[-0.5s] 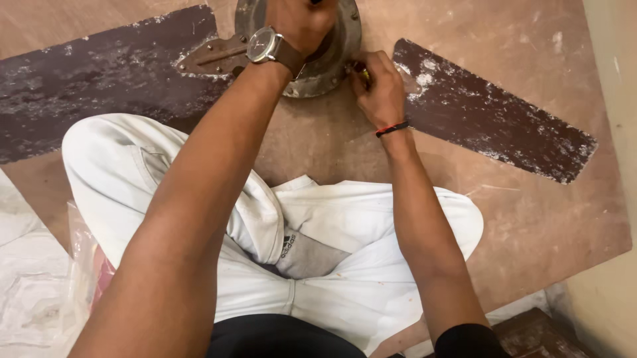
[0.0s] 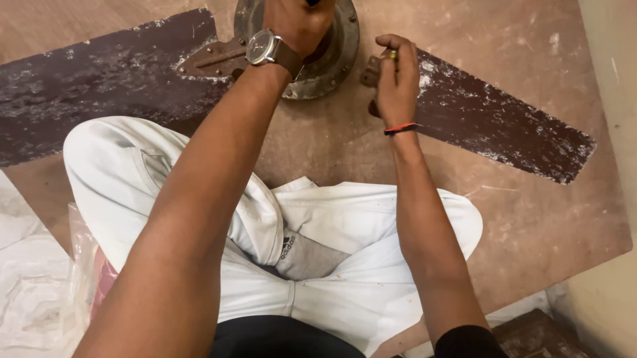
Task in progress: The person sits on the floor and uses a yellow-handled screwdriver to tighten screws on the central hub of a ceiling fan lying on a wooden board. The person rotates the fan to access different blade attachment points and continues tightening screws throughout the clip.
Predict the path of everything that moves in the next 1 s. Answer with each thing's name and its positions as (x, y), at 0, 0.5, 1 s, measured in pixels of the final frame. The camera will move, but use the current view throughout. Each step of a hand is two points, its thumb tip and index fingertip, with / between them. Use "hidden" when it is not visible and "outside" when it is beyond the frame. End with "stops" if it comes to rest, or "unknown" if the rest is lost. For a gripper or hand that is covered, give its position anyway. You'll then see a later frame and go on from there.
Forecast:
yellow-handled screwdriver: (392, 55) (371, 62) (381, 47)
right hand: (379, 55)/(378, 40) (369, 70)/(370, 42) (386, 53)/(397, 17)

